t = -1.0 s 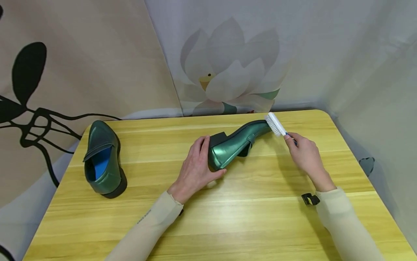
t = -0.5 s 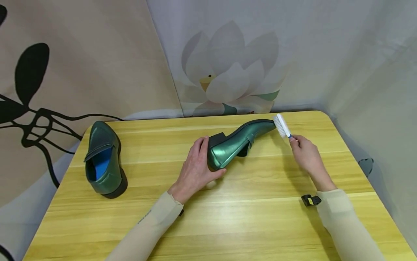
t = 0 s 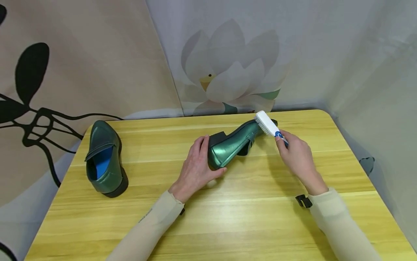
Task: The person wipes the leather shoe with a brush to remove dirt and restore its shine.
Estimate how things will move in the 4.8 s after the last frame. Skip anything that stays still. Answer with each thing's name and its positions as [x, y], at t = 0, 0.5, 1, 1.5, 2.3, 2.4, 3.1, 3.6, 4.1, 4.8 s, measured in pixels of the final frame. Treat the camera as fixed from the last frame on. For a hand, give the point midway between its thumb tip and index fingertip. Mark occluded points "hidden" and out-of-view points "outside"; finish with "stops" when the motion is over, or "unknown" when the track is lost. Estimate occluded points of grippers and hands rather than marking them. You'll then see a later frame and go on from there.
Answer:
white brush with blue handle: [270, 128] [239, 147] [249, 137] [275, 125] [270, 123] [277, 122] [273, 122] [273, 121] [252, 132] [270, 131]
left hand: [213, 152] [213, 153] [213, 153] [213, 153] [207, 150] [207, 151] [198, 154] [203, 151] [204, 148] [202, 147]
right hand: [274, 134] [245, 152] [254, 143] [278, 133] [274, 131] [279, 131] [275, 131] [275, 130] [255, 139] [272, 138]

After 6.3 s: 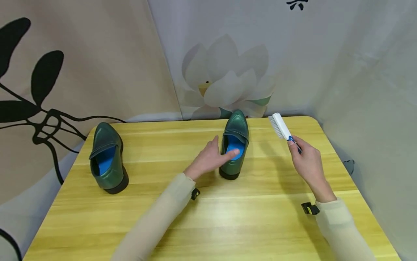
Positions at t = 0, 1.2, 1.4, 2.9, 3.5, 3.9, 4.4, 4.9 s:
green leather loafer: [235, 144] [205, 136] [184, 140] [169, 141] stops
green leather loafer: [108, 157] [108, 157] [108, 157] [108, 157] [108, 157] [110, 158] [100, 138] [144, 119]
white brush with blue handle: [284, 130] [276, 130] [273, 130] [271, 130] [271, 130] [273, 130] [272, 129] [277, 128]
left hand: [225, 144] [199, 132] [181, 135] [125, 135] [109, 151] [103, 152] [89, 138] [130, 116]
right hand: [285, 138] [277, 138] [275, 138] [274, 137] [274, 137] [274, 137] [274, 136] [279, 137]

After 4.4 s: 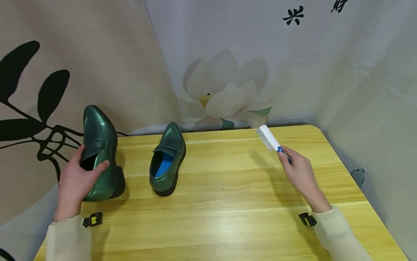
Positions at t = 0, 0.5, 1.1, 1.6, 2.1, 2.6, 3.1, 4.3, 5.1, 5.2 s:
green leather loafer: [102, 153] [144, 135] [209, 148] [232, 160] [242, 164] [239, 163] [238, 160] [246, 157] stops
white brush with blue handle: [273, 141] [277, 141] [279, 142] [278, 142] [276, 144] [272, 146] [269, 146] [241, 172] [245, 158] [243, 160]
left hand: [91, 152] [131, 131] [199, 141] [227, 151] [238, 159] [222, 163] [219, 159] stops
right hand: [275, 149] [280, 150] [281, 150] [282, 151] [280, 152] [276, 154] [274, 153] [249, 175] [249, 166] [248, 167]

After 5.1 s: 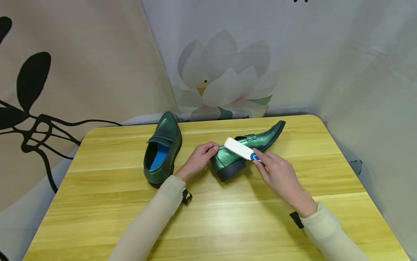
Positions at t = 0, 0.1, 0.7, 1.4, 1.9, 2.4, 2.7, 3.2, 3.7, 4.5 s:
white brush with blue handle: [244, 151] [242, 153] [237, 160] [234, 158] [235, 161] [247, 158] [264, 144] [239, 163] [259, 152] [251, 162]
left hand: [216, 149] [216, 148] [216, 148] [215, 148] [216, 148] [224, 147] [224, 146] [218, 147] stops
right hand: [248, 159] [247, 160] [244, 164] [240, 162] [243, 163] [252, 163] [268, 153] [246, 166] [264, 159] [256, 169]

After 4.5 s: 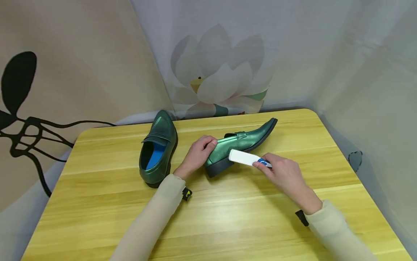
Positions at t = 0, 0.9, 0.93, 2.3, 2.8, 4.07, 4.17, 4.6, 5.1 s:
white brush with blue handle: [248, 159] [238, 167] [235, 169] [271, 135] [256, 149] [283, 131] [277, 136] [279, 134] [284, 127]
left hand: [214, 143] [215, 143] [215, 143] [218, 142] [220, 144] stops
right hand: [254, 165] [246, 171] [244, 172] [274, 146] [260, 158] [285, 143] [280, 146] [282, 143] [289, 137]

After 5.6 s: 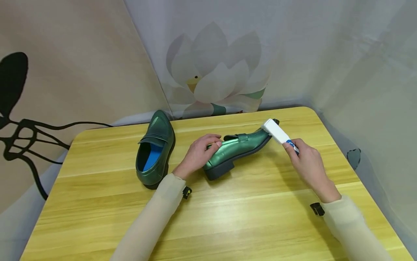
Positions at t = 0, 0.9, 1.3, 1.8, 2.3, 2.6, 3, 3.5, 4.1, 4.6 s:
white brush with blue handle: [280, 135] [276, 138] [268, 146] [253, 154] [262, 146] [268, 140] [257, 143] [239, 157] [274, 139] [286, 128]
right hand: [283, 145] [278, 150] [273, 156] [259, 165] [268, 156] [273, 150] [263, 152] [249, 163] [278, 149] [292, 140]

